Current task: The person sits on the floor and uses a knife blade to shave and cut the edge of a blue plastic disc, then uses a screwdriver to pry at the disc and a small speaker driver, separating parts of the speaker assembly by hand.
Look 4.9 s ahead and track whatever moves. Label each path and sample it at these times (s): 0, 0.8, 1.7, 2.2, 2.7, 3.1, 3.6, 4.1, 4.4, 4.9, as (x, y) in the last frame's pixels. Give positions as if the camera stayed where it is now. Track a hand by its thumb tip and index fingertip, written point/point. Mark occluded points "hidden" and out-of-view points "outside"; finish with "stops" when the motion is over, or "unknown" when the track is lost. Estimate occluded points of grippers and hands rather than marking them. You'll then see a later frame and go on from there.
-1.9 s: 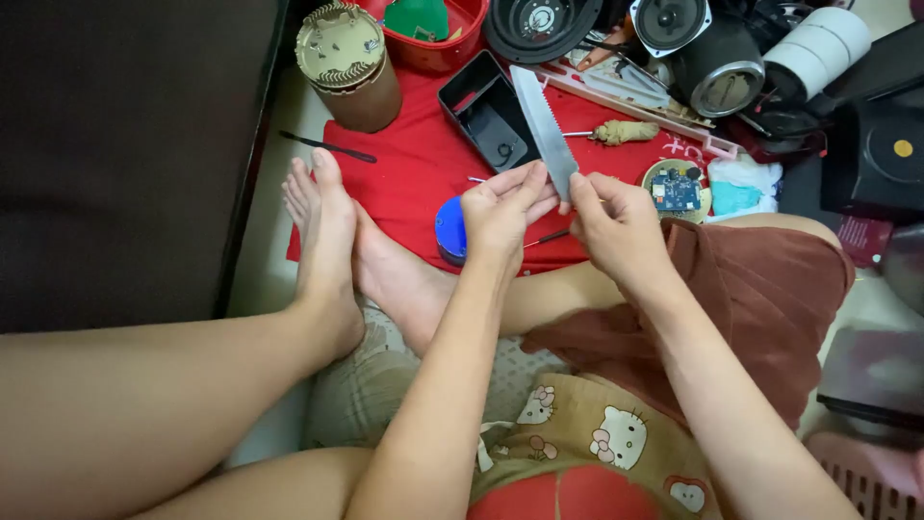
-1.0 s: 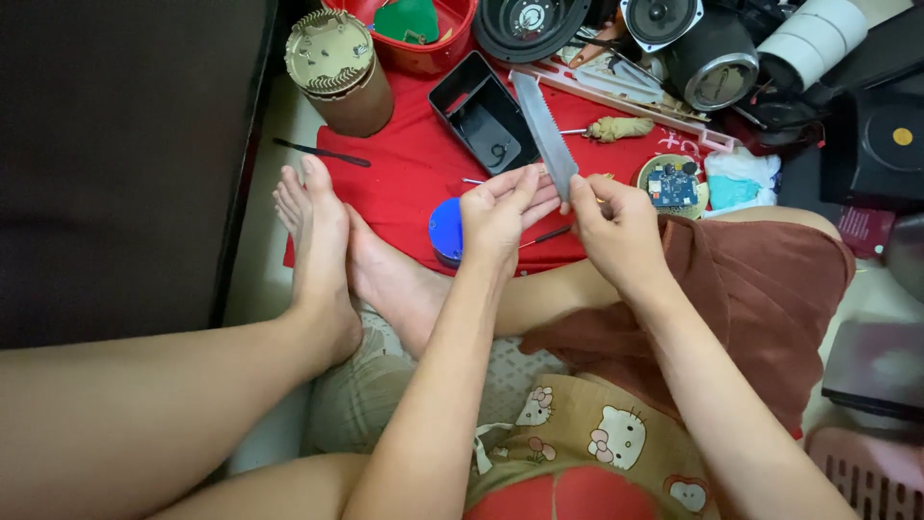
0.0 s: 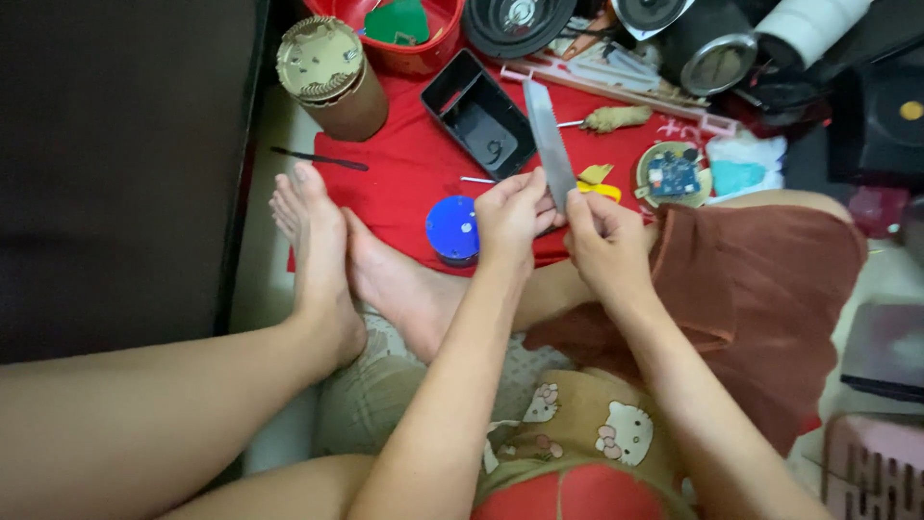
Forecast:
serrated steel knife: (560, 176) (562, 184) (563, 179) (569, 176) (599, 169) (589, 180) (579, 184) (585, 184) (580, 180) (570, 167)
left hand: (541, 168)/(544, 174) (543, 194)/(534, 185) (548, 192)/(542, 182) (542, 182)/(542, 178) (559, 167)/(568, 175) (574, 168)/(568, 172) (569, 177)/(558, 177) (558, 178)/(563, 176) (559, 181)/(566, 177) (550, 167)/(554, 165)
right hand: (575, 198)/(554, 223) (577, 198)/(566, 236) (581, 197)/(556, 226) (585, 191)/(561, 220) (609, 186)/(580, 211) (600, 195)/(575, 221) (590, 200)/(565, 223) (597, 196)/(572, 219) (594, 192)/(570, 220) (581, 178)/(557, 206)

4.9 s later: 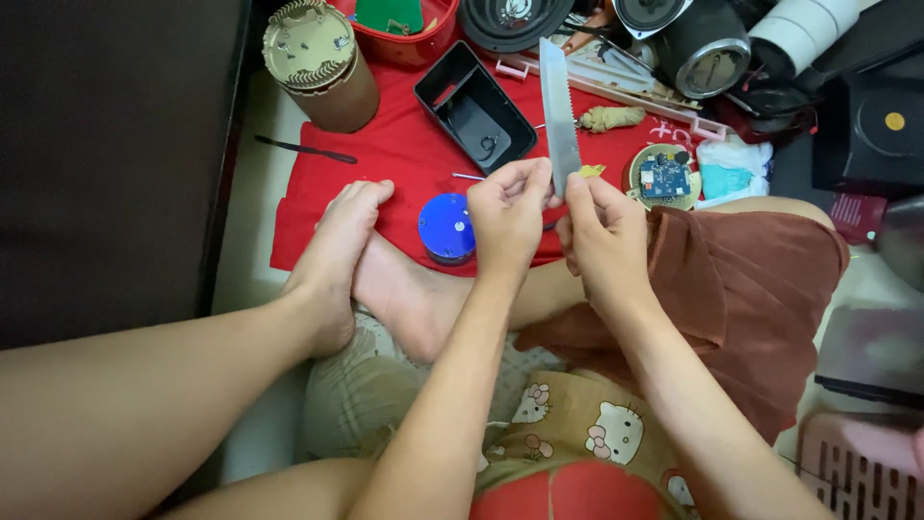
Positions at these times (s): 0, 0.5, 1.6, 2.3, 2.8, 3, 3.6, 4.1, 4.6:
serrated steel knife: (566, 165) (565, 165) (574, 172) (575, 177) (580, 179) (584, 182) stops
left hand: (545, 165)/(549, 162) (519, 163)/(533, 176) (549, 170)/(555, 200) (557, 172)/(566, 197) (565, 179)/(574, 203) (564, 182)/(572, 195) (561, 183)/(575, 192) (571, 181)/(577, 214) (564, 179)/(571, 209)
right hand: (577, 176)/(553, 205) (582, 182)/(561, 172) (575, 182)/(565, 172) (574, 184)/(565, 177) (579, 187)/(573, 175) (579, 189)/(574, 174) (582, 189)/(578, 170) (582, 196)/(580, 172) (589, 195)/(582, 176)

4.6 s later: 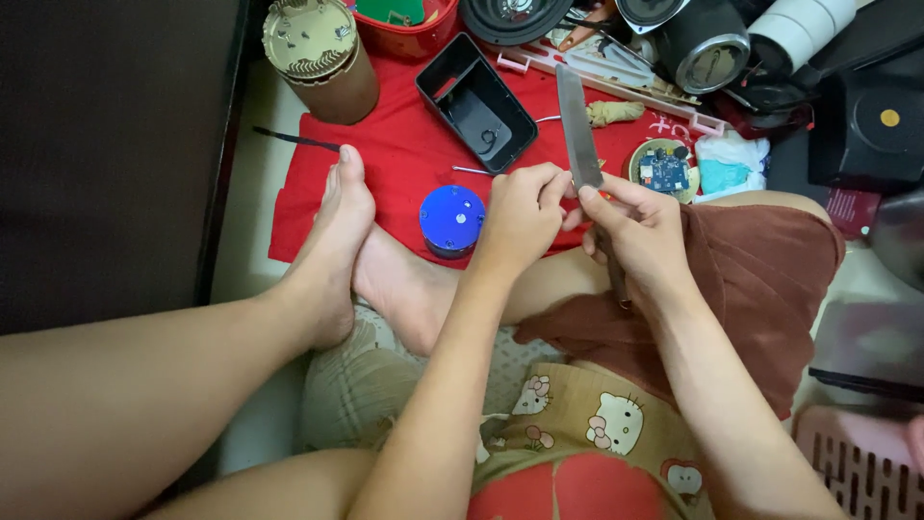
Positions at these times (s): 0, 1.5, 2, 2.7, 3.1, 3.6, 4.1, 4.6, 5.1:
serrated steel knife: (588, 179) (587, 180) (583, 182) (577, 188) (577, 195) (621, 195) (558, 120) (560, 132) (560, 132)
small black precision screwdriver: hidden hidden hidden hidden hidden (539, 230) (539, 230) (537, 229) (555, 210)
left hand: (563, 175)/(570, 206) (571, 195)/(556, 230) (559, 194)/(546, 226) (559, 203)/(560, 205) (547, 204)/(556, 218) (466, 131)/(495, 157) (469, 254)/(396, 197) (486, 263)/(439, 199) (501, 268)/(457, 198)
right hand: (588, 192)/(581, 172) (587, 197)/(574, 184) (582, 200)/(570, 182) (579, 207)/(565, 191) (581, 210)/(572, 205) (620, 193)/(627, 212) (564, 138)/(555, 122) (556, 232)/(550, 219) (567, 227)/(570, 216)

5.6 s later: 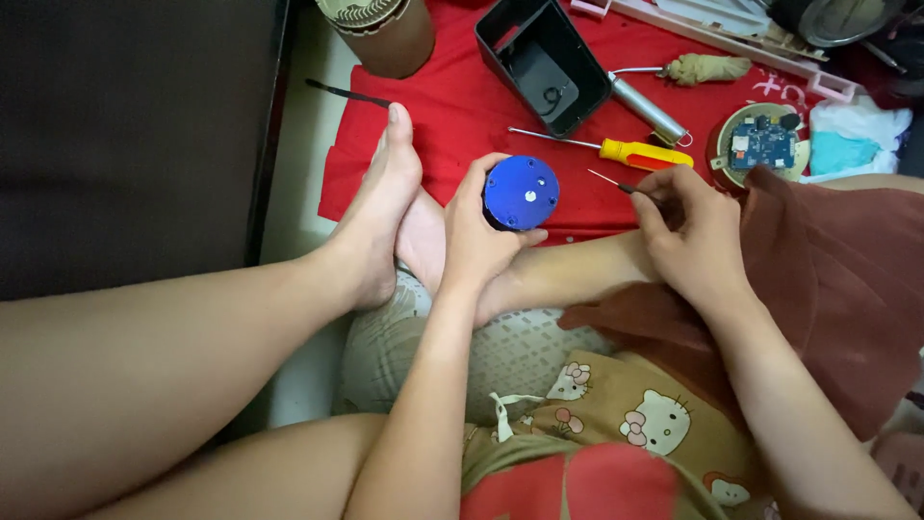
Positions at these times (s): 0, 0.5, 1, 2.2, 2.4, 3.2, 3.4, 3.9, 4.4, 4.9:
blue cylindrical speaker: (520, 195) (528, 200) (573, 219) (557, 206) (566, 200) (572, 204) (553, 206) (550, 220) (563, 212) (559, 213)
left hand: (547, 241)/(510, 163) (551, 245)/(521, 165) (573, 266)/(579, 178) (593, 243)/(561, 159) (590, 243)/(559, 157) (593, 249)/(565, 176) (572, 215)/(542, 167) (518, 169)/(525, 190) (538, 173)/(535, 174) (543, 164)/(534, 174)
right hand: (641, 200)/(641, 191) (636, 201)/(634, 192) (617, 198)/(600, 193) (573, 181)/(562, 176) (569, 169)/(557, 169) (557, 167)/(543, 167) (542, 187)/(524, 156) (499, 163)/(541, 145) (538, 154)/(549, 165) (549, 172)/(572, 155)

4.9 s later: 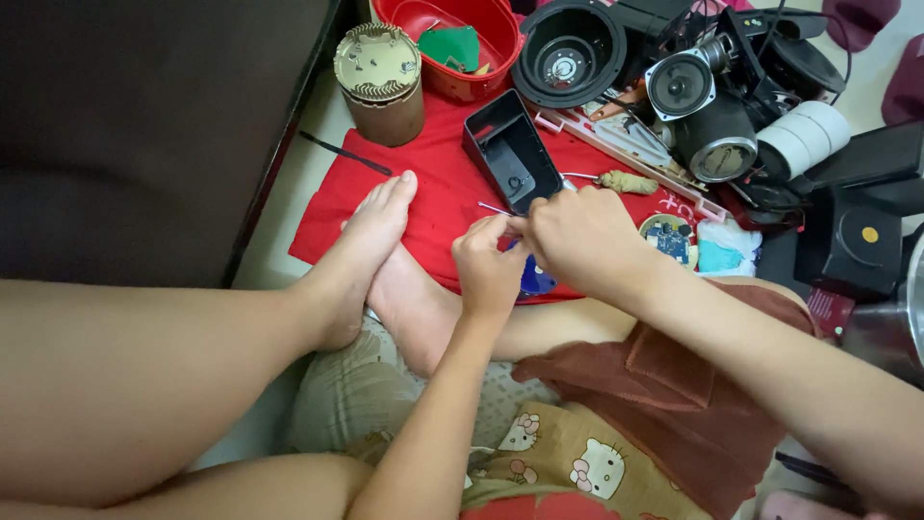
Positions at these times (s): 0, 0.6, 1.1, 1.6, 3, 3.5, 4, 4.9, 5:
right hand: (538, 238)/(557, 228) (542, 233)/(543, 229) (543, 220)/(534, 230) (532, 218)/(549, 222) (542, 227)/(539, 232) (539, 221)/(543, 230) (541, 220)/(552, 224) (540, 219)/(535, 229) (533, 219)/(531, 227)

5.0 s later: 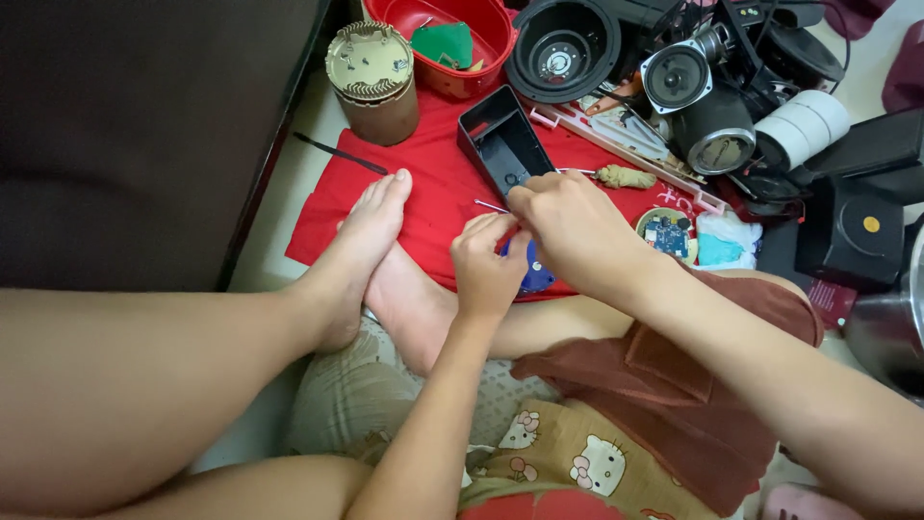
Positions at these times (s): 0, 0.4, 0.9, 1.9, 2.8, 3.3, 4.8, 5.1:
blue cylindrical speaker: (536, 269) (537, 268) (537, 268) (532, 275) (545, 263) (492, 231) (530, 264) (528, 269)
small black precision screwdriver: hidden hidden hidden hidden (618, 240) (592, 251) (585, 242) (555, 242)
left hand: (524, 230)/(524, 233) (519, 230)/(515, 232) (521, 234)/(518, 233) (523, 236)/(520, 233) (551, 289)/(535, 228) (453, 198)/(471, 207) (565, 278)/(530, 233) (541, 267)/(520, 237)
right hand: (527, 216)/(525, 223) (536, 217)/(547, 217) (543, 218)/(546, 222) (529, 220)/(541, 222) (622, 237)/(630, 228) (607, 253)/(607, 247) (588, 235)/(587, 233) (552, 233)/(550, 233)

